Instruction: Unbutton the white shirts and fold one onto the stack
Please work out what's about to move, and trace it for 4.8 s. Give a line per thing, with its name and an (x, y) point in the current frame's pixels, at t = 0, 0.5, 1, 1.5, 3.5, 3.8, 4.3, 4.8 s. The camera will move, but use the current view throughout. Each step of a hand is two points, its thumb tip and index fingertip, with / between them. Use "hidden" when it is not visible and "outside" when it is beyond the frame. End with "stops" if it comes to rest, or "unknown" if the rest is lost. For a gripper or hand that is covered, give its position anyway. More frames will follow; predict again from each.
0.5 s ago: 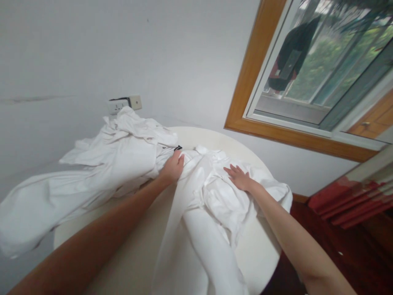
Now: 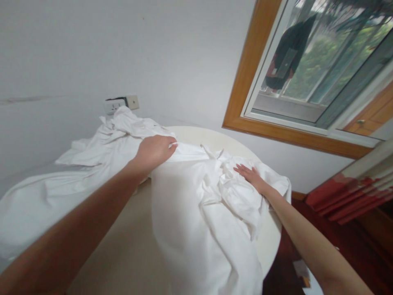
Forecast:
white button-up shirt: (208, 211) (213, 211) (213, 212) (221, 210) (220, 214) (222, 211) (215, 213) (202, 216)
left hand: (177, 146)/(173, 145) (186, 160)/(191, 151) (182, 154)/(184, 152) (190, 141)/(193, 144) (183, 164)/(177, 163) (203, 135)/(198, 139) (155, 114)/(156, 114) (199, 159)/(200, 159)
right hand: (239, 180)/(234, 169) (239, 169)/(238, 169) (209, 180)/(207, 181) (220, 174)/(227, 179) (223, 172)/(219, 169) (224, 173)/(218, 169) (210, 186)/(203, 172) (196, 188)/(190, 176)

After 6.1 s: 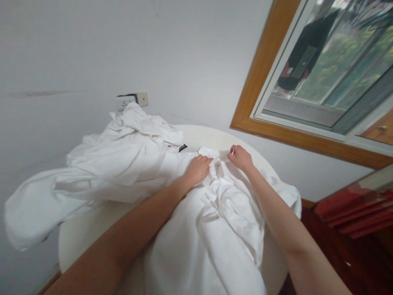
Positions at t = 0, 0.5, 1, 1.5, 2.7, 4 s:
left hand: (209, 167)/(213, 161) (208, 167)/(212, 158) (210, 161)/(213, 156) (211, 150)/(211, 144) (207, 169)/(207, 161) (206, 168)/(209, 162)
right hand: (230, 154)/(230, 153) (226, 152)/(224, 151) (222, 168)/(220, 164) (226, 169)/(222, 163) (232, 177)/(229, 179) (237, 195)/(237, 204)

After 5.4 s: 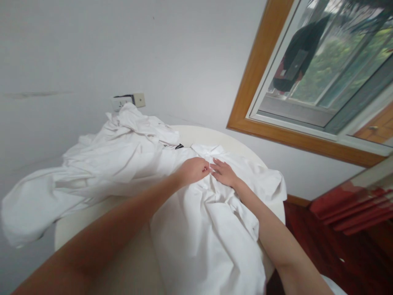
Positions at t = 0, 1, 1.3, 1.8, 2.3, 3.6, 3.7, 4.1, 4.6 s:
white button-up shirt: (208, 215) (206, 217) (206, 216) (205, 219) (206, 223) (209, 224) (209, 223) stops
left hand: (209, 169)/(205, 172) (207, 191)/(210, 192) (206, 196)/(206, 193) (218, 216)/(216, 210) (215, 234)/(218, 239) (209, 167)/(209, 163) (208, 168)/(209, 163) (204, 167)/(203, 166) (202, 163)/(202, 161)
right hand: (211, 173)/(209, 165) (212, 167)/(212, 168) (211, 167)/(212, 169) (211, 167)/(212, 169) (210, 170)/(210, 168) (217, 165)/(213, 161) (215, 166)/(210, 161) (214, 169)/(210, 166) (217, 164)/(218, 162)

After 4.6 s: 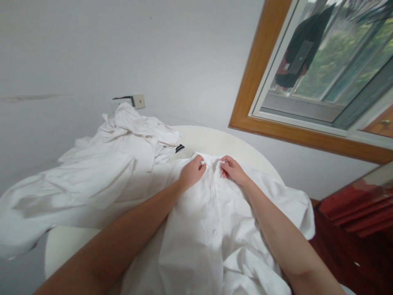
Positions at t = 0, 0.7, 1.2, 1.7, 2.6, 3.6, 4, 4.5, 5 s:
left hand: (204, 164)/(204, 162) (206, 168)/(207, 162) (204, 170)/(209, 168) (208, 171)/(210, 168) (210, 168)/(210, 167) stops
right hand: (220, 165)/(221, 162) (221, 165)/(221, 163) (212, 171)/(216, 168) (217, 171)/(214, 169) (217, 169)/(215, 168) (217, 166)/(213, 166) (215, 168)/(212, 167) stops

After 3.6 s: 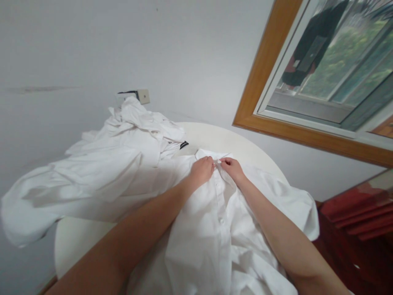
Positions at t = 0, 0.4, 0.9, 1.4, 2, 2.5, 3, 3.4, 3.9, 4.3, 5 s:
right hand: (221, 163)/(218, 163) (220, 165)/(216, 164) (219, 166)/(217, 166) (219, 166)/(217, 166) (217, 166)/(216, 166) (217, 167)/(217, 166) (215, 165)/(217, 163) (214, 168)/(218, 166) (215, 168)/(217, 167) (217, 162)/(218, 168) (216, 163)/(217, 166)

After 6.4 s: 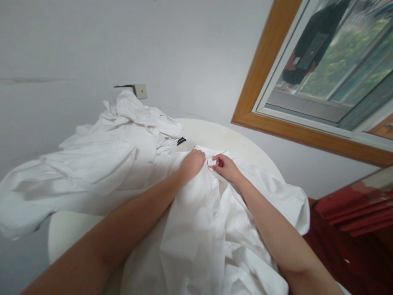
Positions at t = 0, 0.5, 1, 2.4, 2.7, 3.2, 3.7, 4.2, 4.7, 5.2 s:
white button-up shirt: (214, 217) (217, 217) (216, 220) (211, 209) stops
left hand: (204, 159)/(205, 163) (210, 159)/(206, 164) (209, 162)/(208, 158) (205, 165)/(208, 163) (207, 165)/(210, 162) (210, 168)/(210, 167) (209, 166)/(210, 168) stops
right hand: (211, 167)/(213, 161) (213, 168)/(213, 169) (214, 174)/(214, 169) (213, 166)/(216, 164) (218, 164)/(217, 167) (215, 168)/(214, 170) (216, 167)/(214, 168) stops

